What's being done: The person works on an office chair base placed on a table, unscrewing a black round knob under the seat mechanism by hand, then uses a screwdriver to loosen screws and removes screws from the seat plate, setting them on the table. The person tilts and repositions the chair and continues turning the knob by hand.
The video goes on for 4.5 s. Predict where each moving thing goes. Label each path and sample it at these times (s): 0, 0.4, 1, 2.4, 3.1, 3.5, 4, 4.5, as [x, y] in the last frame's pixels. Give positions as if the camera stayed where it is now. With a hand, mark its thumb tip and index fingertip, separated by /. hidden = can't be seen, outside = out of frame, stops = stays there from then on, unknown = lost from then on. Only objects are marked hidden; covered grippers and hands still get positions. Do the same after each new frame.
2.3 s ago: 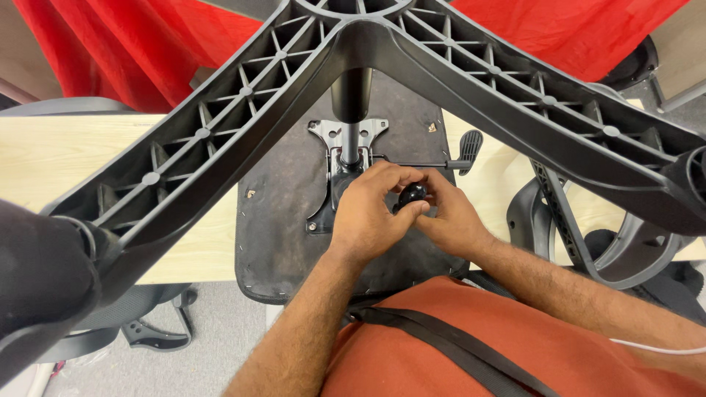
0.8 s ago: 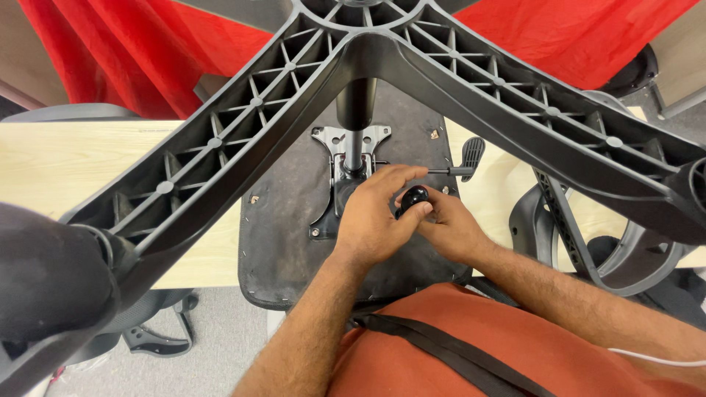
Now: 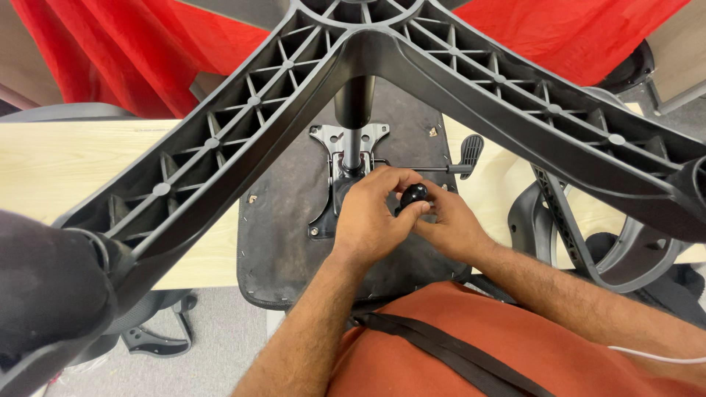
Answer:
left hand: [423, 207]/[417, 184] [427, 207]/[418, 169] [426, 209]/[423, 184] [431, 215]/[420, 185] [423, 206]/[427, 180] [431, 214]/[418, 187] [423, 208]/[427, 174] [425, 207]/[423, 178]

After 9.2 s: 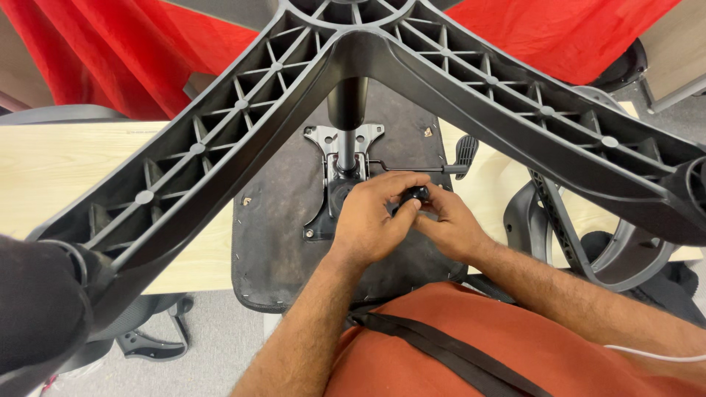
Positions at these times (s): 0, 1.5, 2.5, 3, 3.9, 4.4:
left hand: [414, 203]/[424, 178] [419, 201]/[414, 177] [423, 207]/[418, 182] [427, 209]/[414, 171] [426, 210]/[414, 184] [411, 203]/[419, 176]

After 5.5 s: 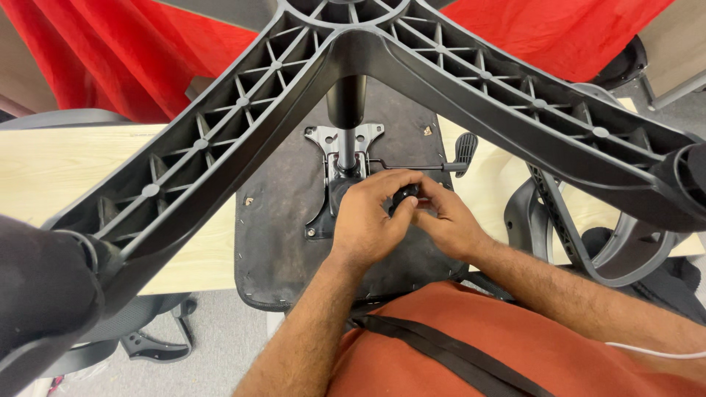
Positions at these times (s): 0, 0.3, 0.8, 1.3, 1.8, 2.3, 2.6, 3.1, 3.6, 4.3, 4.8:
left hand: [412, 199]/[418, 172] [419, 202]/[416, 180] [425, 204]/[411, 171] [420, 204]/[416, 180] [418, 204]/[412, 170] [421, 201]/[409, 182] [421, 202]/[407, 169] [420, 205]/[410, 182] [413, 202]/[419, 168] [423, 207]/[412, 165] [412, 205]/[415, 179]

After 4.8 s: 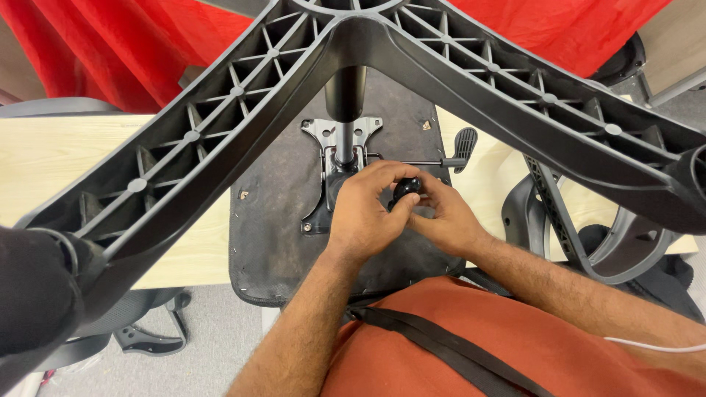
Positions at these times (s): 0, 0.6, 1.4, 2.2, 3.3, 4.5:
left hand: [411, 199]/[414, 173] [416, 201]/[417, 164] [426, 207]/[411, 180] [411, 202]/[407, 178] [403, 207]/[404, 183] [408, 208]/[401, 185]
right hand: [402, 211]/[399, 181] [405, 207]/[398, 185] [407, 212]/[405, 183] [405, 205]/[409, 175] [397, 208]/[403, 165] [400, 199]/[407, 170]

